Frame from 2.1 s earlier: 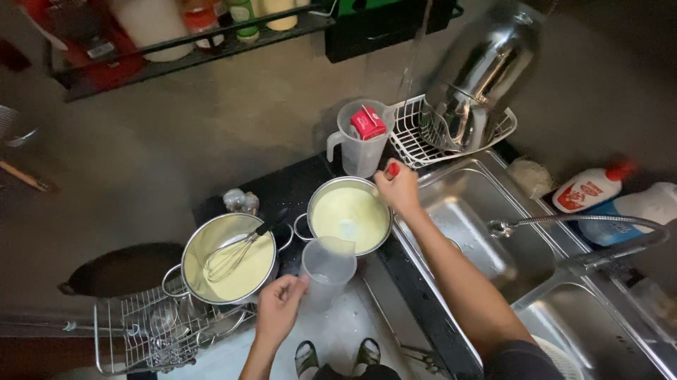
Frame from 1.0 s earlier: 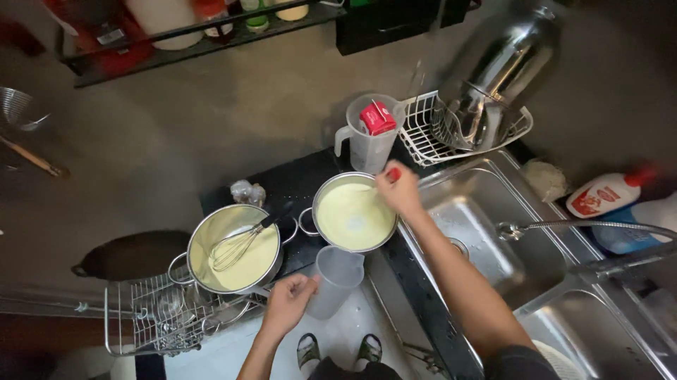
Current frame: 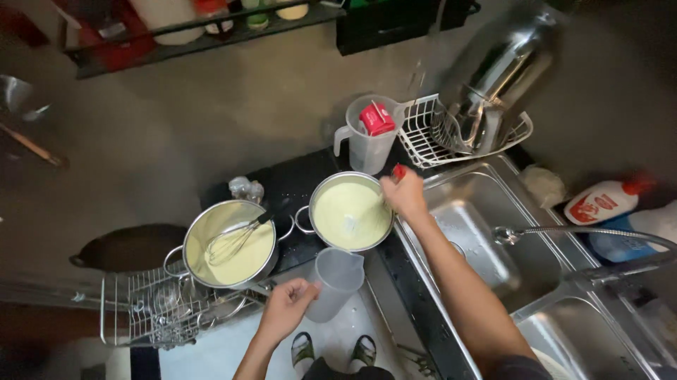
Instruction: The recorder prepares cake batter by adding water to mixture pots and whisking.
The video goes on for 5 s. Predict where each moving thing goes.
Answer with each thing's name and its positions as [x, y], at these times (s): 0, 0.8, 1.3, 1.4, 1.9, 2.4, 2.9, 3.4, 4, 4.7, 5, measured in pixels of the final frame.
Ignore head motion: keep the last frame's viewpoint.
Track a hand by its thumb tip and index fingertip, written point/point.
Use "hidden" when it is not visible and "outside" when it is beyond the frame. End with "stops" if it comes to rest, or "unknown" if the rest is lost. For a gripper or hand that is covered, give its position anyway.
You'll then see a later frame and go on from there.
small clear measuring cup: [335, 283] [355, 285] [424, 280] [450, 268] [523, 261] [523, 332] [523, 330] [525, 331] [524, 330] stops
red-tipped steel whisk: [381, 201] [381, 197] [362, 210] stops
flexible chrome faucet: [592, 229] [592, 229] [592, 229] [592, 229] [592, 229] [599, 299] [616, 295] [616, 295] [626, 303] [617, 297] [617, 297]
left hand: [316, 286]/[313, 301] [338, 290]/[332, 304] [420, 283]/[401, 287] [451, 274]/[432, 274] [502, 262]/[490, 260] [492, 330]/[489, 339] [493, 329]/[490, 336] [495, 327]/[488, 336] [495, 326]/[486, 332] [495, 323]/[485, 330] [491, 321]/[483, 330]
right hand: [381, 182]/[389, 188] [379, 184]/[388, 190] [467, 251]/[466, 240] [509, 271]/[506, 263] [601, 274]/[608, 276] [586, 276]/[591, 277] [585, 286]/[602, 274] [583, 287]/[595, 278] [553, 320]/[558, 310] [600, 314]/[609, 295] [584, 297]/[593, 287]

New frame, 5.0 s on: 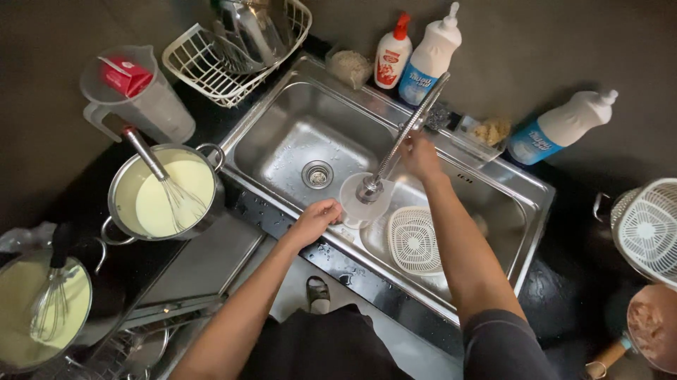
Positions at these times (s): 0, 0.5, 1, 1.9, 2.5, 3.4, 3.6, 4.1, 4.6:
small clear measuring cup: [364, 199] [366, 200] [363, 203] [362, 203] [363, 203] [365, 203] [364, 204] [366, 203] [247, 240]
flexible chrome faucet: [409, 125] [409, 125] [409, 125] [409, 125] [409, 125] [409, 125] [409, 125] [373, 95] [348, 104]
left hand: [340, 207]/[340, 219] [340, 210]/[340, 222] [338, 210]/[339, 221] [339, 211]/[340, 226] [341, 210]/[339, 224] [341, 210]/[340, 223] [339, 210]/[340, 221] [343, 220]/[346, 224] [223, 272]/[231, 275]
right hand: [402, 144]/[406, 132] [397, 132]/[402, 127] [396, 129]/[402, 129] [401, 115]/[405, 121] [403, 113]/[402, 112] unknown

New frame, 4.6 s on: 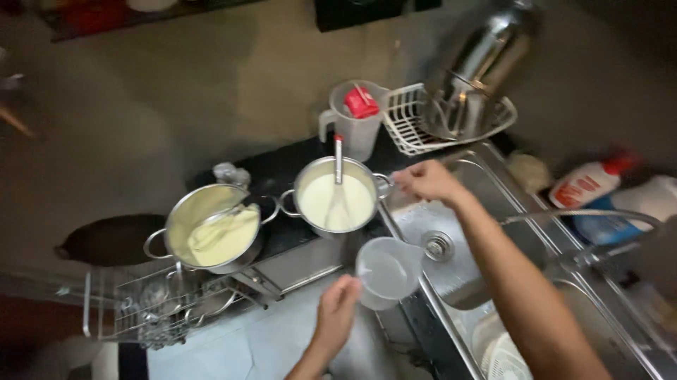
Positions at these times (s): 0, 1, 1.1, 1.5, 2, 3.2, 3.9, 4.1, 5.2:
small clear measuring cup: [387, 272] [297, 216] [297, 211] [296, 205] [266, 188] [280, 226] [283, 238] [289, 242] [285, 253]
red-tipped steel whisk: [338, 184] [363, 181] [349, 184] [358, 188] [358, 182] [353, 186] [339, 188] [341, 176] [344, 185]
left hand: [355, 287]/[357, 293] [287, 211]/[275, 226] [287, 206]/[274, 217] [300, 197]/[283, 207] [308, 194]/[300, 195] [254, 229]/[261, 249] [260, 252]/[269, 266] [265, 255]/[273, 270] [262, 262]/[270, 277]
right hand: [394, 177]/[400, 186] [366, 170]/[371, 175] [359, 167]/[366, 175] [354, 167]/[362, 172] [355, 165]/[362, 171] [347, 165]/[354, 165] [355, 165]/[361, 169] [353, 164]/[362, 169] [349, 166]/[356, 169]

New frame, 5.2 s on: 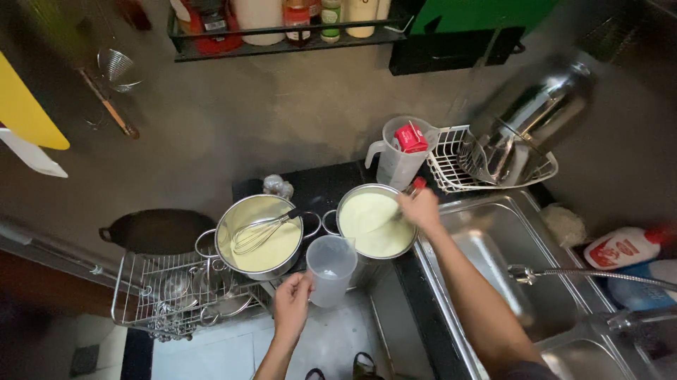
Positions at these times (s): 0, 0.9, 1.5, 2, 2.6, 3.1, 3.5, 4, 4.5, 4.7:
small clear measuring cup: [330, 269] [331, 270] [335, 273] [357, 279] [461, 286] [546, 313] [541, 368] [543, 366] stops
red-tipped steel whisk: [394, 214] [385, 209] [397, 218] [405, 223] [395, 224] stops
flexible chrome faucet: [605, 274] [605, 274] [605, 274] [605, 274] [605, 274] [605, 274] [626, 336] [645, 338] stops
left hand: [308, 274]/[313, 290] [309, 277]/[314, 290] [312, 278]/[314, 291] [333, 283]/[334, 297] [453, 283]/[436, 286] [525, 313]/[513, 312] [512, 370]/[505, 378] [511, 364]/[507, 371] [510, 361]/[504, 367] [510, 359]/[503, 368]
right hand: [396, 195]/[402, 199] [401, 193]/[408, 201] [399, 196]/[407, 204] [410, 200]/[416, 210] [505, 298]/[500, 299] [611, 311]/[618, 315] [595, 314]/[603, 316] [606, 346]/[633, 335] [593, 337]/[609, 324] [589, 340]/[608, 325]

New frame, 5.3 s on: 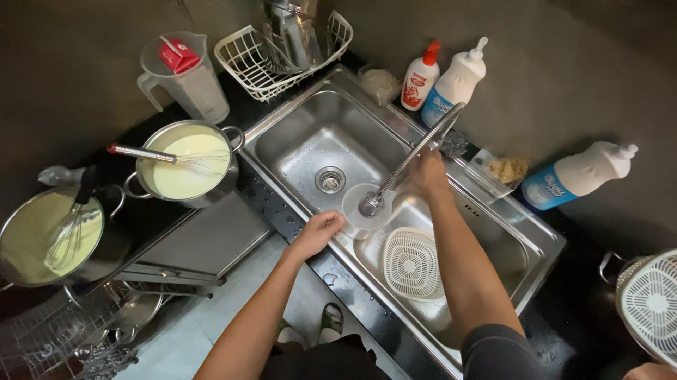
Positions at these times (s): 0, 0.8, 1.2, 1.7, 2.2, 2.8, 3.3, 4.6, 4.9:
right hand: [412, 158]/[419, 146] [415, 155]/[420, 144] [379, 185]/[388, 169] [384, 180]/[389, 163] [409, 153]/[419, 143] [407, 140]/[412, 148] [407, 141]/[412, 145] [410, 146]/[416, 150] [409, 146]/[417, 150]

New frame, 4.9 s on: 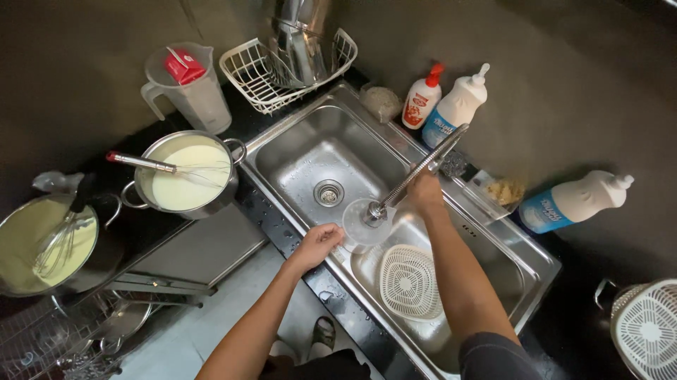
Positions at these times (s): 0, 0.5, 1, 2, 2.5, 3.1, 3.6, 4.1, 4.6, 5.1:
small clear measuring cup: [367, 223] [369, 223] [366, 223] [366, 224] [318, 220] [118, 268] outside outside outside outside
black-handled whisk: [66, 227] [66, 227] [66, 227] [66, 227] [66, 227] [66, 227] [66, 227] [70, 215] [86, 219] [72, 227]
flexible chrome faucet: [425, 165] [425, 165] [425, 165] [396, 118] [368, 120] [340, 128] hidden hidden hidden hidden
left hand: [343, 234]/[342, 243] [344, 232]/[342, 242] [341, 232]/[340, 242] [339, 234]/[344, 236] [287, 234]/[296, 239] [85, 307]/[106, 307] outside outside outside outside
right hand: [411, 167]/[418, 170] [413, 168]/[420, 170] [425, 165]/[433, 160] [352, 140]/[366, 154] [350, 131]/[360, 146] [157, 195]/[167, 193] [61, 179]/[84, 184] [40, 196]/[52, 200] [48, 191]/[59, 196] [36, 191]/[52, 196]

